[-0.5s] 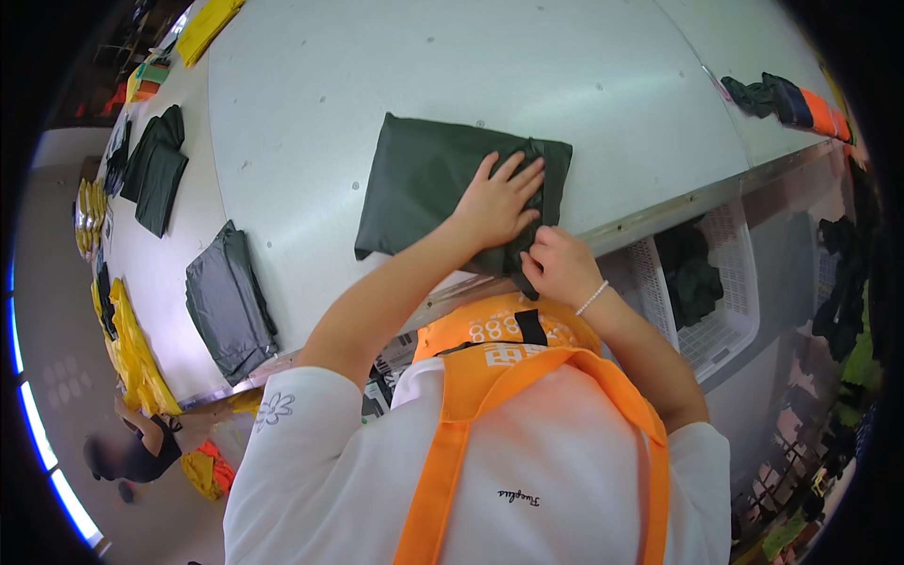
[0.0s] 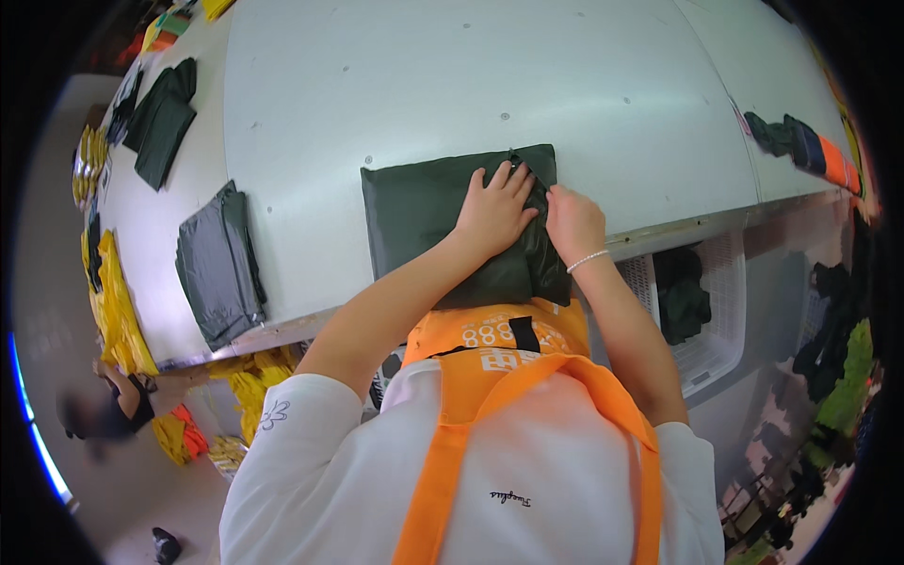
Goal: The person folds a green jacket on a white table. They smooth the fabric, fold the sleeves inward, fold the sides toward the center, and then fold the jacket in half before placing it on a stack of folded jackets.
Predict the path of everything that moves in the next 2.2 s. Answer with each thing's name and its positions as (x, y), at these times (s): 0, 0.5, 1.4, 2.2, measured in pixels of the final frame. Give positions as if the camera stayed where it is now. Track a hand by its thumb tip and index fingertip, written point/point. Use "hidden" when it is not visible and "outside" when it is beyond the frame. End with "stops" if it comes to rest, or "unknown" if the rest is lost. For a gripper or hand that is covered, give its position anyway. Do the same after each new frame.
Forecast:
dark green jacket packed in a pouch: (463, 229) (442, 227) (457, 231) (459, 220)
left hand: (531, 212)/(528, 179) (490, 200)/(485, 164) (477, 146)/(475, 150) (473, 136)/(467, 143)
right hand: (546, 201)/(550, 197) (503, 191)/(505, 191) (493, 144)/(496, 143) (541, 284)/(540, 280)

